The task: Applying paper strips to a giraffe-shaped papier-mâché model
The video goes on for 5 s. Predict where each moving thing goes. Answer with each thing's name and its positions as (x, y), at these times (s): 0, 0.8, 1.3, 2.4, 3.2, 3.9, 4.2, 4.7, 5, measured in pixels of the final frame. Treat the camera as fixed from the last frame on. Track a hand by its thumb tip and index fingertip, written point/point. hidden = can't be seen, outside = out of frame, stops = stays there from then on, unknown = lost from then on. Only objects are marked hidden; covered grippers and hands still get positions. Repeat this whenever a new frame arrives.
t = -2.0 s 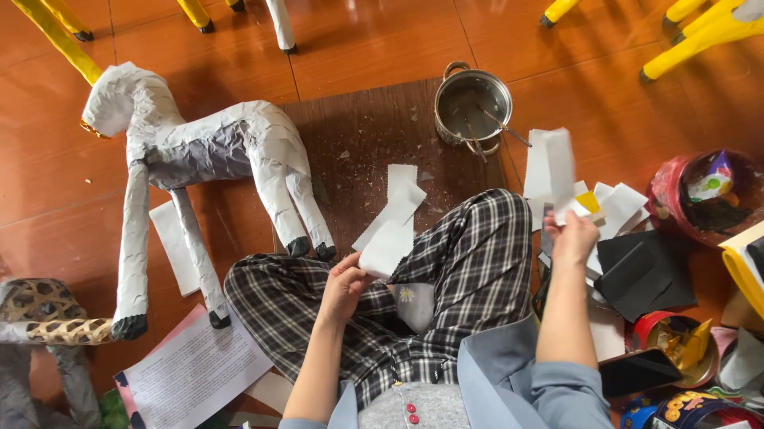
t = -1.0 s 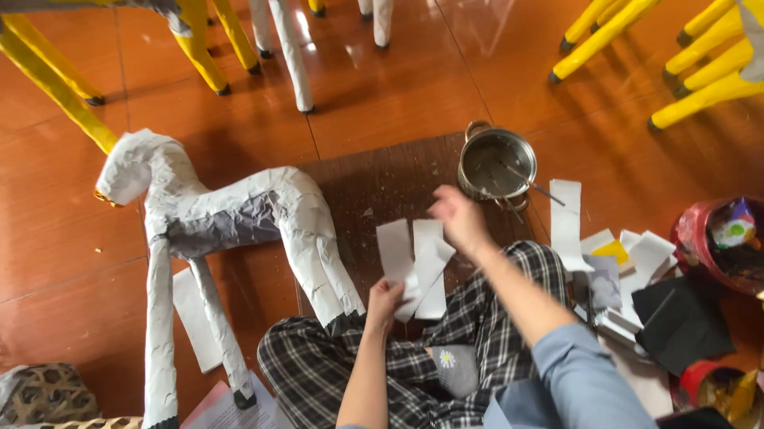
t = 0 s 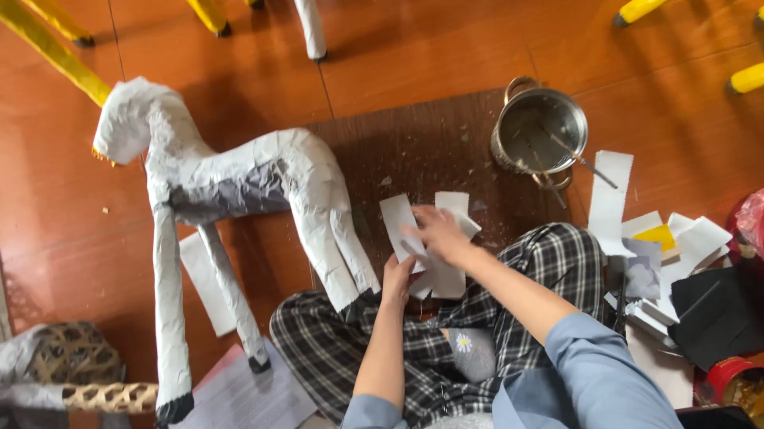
short white paper strip: (402, 229) (397, 236) (397, 233) (408, 228) (404, 229) (401, 227) (404, 230) (441, 255) (468, 307)
thin glue applicator stick: (547, 181) (527, 188) (497, 189) (440, 273) (402, 223) (397, 227) (484, 178) (557, 164) (557, 164)
left hand: (413, 256)/(406, 251) (401, 256)/(391, 252) (398, 251)/(394, 257) (410, 252)/(412, 253) (406, 250)/(409, 250) (407, 250)/(409, 251) (408, 249)/(411, 247) (425, 257)/(428, 252) (375, 262)/(326, 235)
right hand: (414, 225)/(413, 212) (520, 211)/(518, 202) (496, 204)/(485, 203) (468, 304)/(459, 291) (431, 262)/(414, 242) (430, 261)/(413, 248) (493, 225)/(484, 210) (461, 275)/(452, 276) (481, 311)/(480, 312)

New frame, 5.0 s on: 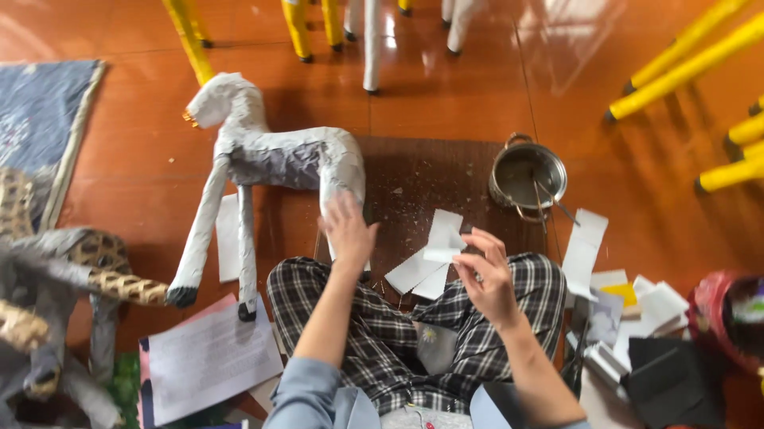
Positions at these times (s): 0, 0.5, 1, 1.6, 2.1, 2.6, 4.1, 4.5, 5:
white papier-mâché giraffe model: (284, 158) (255, 108) (285, 32) (369, 140) (354, 128) (358, 131) (369, 145) (365, 146) (356, 140)
short white paper strip: (444, 254) (492, 304) (457, 341) (398, 212) (378, 170) (389, 173) (393, 171) (384, 167) (367, 158)
left hand: (381, 227)/(350, 193) (243, 196)/(225, 162) (306, 158)/(297, 151) (399, 256)/(360, 225) (356, 188)/(337, 148) (364, 158)/(345, 124) (383, 178)/(313, 162) (387, 181)/(309, 163) (366, 183)/(325, 138)
right hand: (454, 260)/(452, 259) (503, 290)/(501, 285) (468, 325)/(460, 324) (392, 161)/(399, 170) (368, 118)/(378, 124) (363, 115)/(378, 111) (398, 182)/(403, 193) (389, 174)/(388, 172) (378, 171)/(376, 160)

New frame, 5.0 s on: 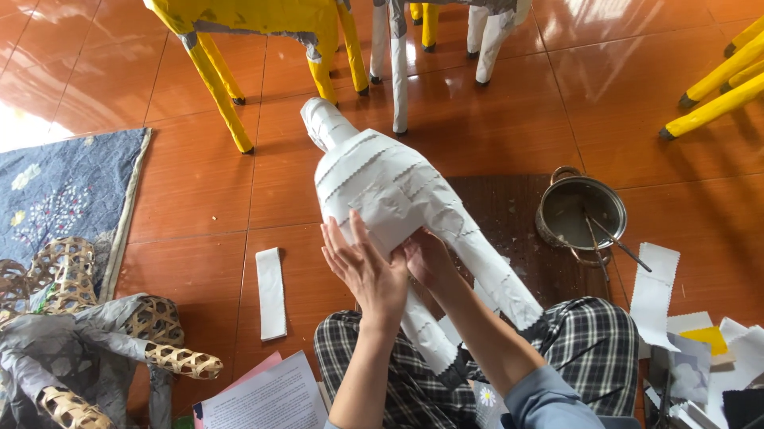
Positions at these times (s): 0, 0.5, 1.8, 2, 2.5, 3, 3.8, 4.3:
white papier-mâché giraffe model: (382, 191) (337, 180) (296, 206) (299, 212) (324, 205) (365, 198) (356, 185) (315, 205)
left hand: (396, 249)/(351, 217) (366, 262)/(366, 252) (329, 287)/(368, 288) (339, 292)/(363, 285) (357, 288)/(367, 273) (389, 288)/(384, 268) (383, 285)/(388, 271) (350, 291)/(373, 282)
right hand: (408, 229)/(404, 217) (360, 205)/(364, 217) (319, 225)/(317, 223) (322, 225)/(313, 218) (337, 266)/(345, 269) (373, 240)/(382, 267) (383, 223)/(379, 216) (347, 231)/(348, 219)

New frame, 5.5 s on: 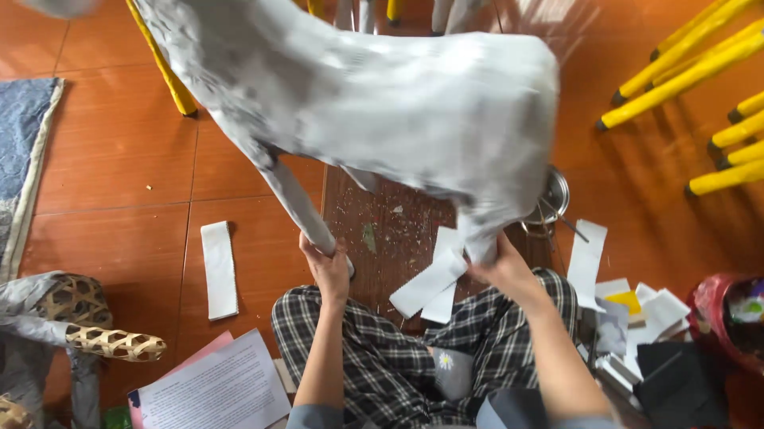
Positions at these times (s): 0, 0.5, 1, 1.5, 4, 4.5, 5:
white papier-mâché giraffe model: (388, 107) (443, 155) (443, 157) (443, 148) outside outside outside
left hand: (346, 237)/(308, 224) (373, 254)/(356, 242) (356, 274)/(332, 246) (337, 263)/(327, 249) (356, 260)/(354, 255) unknown
right hand: (471, 272)/(473, 234) (456, 240)/(468, 231) (461, 261)/(468, 255) (343, 234)/(359, 205) (638, 280)/(631, 286) (717, 259)/(755, 265) (708, 235)/(732, 245)

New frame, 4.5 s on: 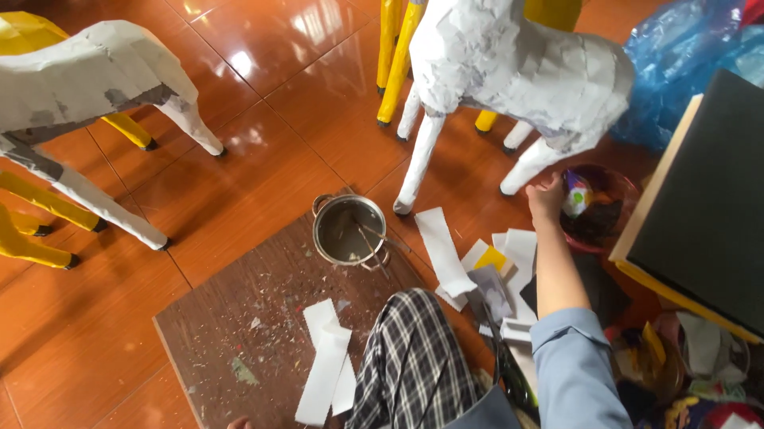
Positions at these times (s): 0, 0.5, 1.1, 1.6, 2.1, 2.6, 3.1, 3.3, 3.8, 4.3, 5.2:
white papier-mâché giraffe model: (525, 72) (522, 80) (446, 66) (48, 396) outside outside outside outside outside outside outside
right hand: (524, 186)/(552, 172) (499, 178)/(524, 170) (521, 184)/(546, 160) (357, 396)/(267, 410) outside outside outside outside outside outside outside

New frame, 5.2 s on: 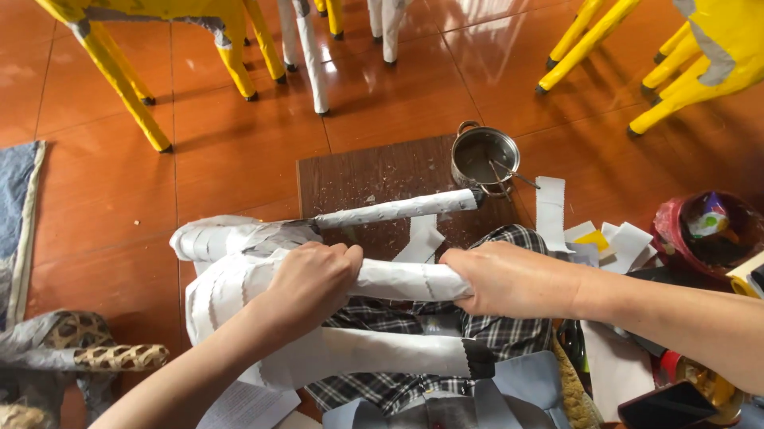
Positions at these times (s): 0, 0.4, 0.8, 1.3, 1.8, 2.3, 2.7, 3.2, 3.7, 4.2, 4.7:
white papier-mâché giraffe model: (251, 280) (261, 276) (270, 239) (283, 190) (685, 32) outside (716, 96) (725, 92) (727, 92) (734, 91) (733, 109)
left hand: (334, 289)/(343, 271) (358, 264)/(359, 219) (138, 207)/(131, 182) (362, 256)/(346, 250) (503, 102)/(480, 69) (623, 113)/(619, 91) (592, 125)/(588, 109) (595, 124)/(592, 108) (598, 130)/(594, 100) (558, 238)/(562, 239) (562, 235)/(565, 238)
right hand: (461, 300)/(449, 283) (432, 348)/(383, 311) (426, 309)/(391, 260) (426, 291)/(396, 228) (623, 175)/(653, 152) (663, 190)/(684, 190) (646, 197)/(660, 190) (650, 189)/(670, 191) (644, 195)/(675, 189) (679, 132)/(692, 139) (676, 148)/(682, 147)

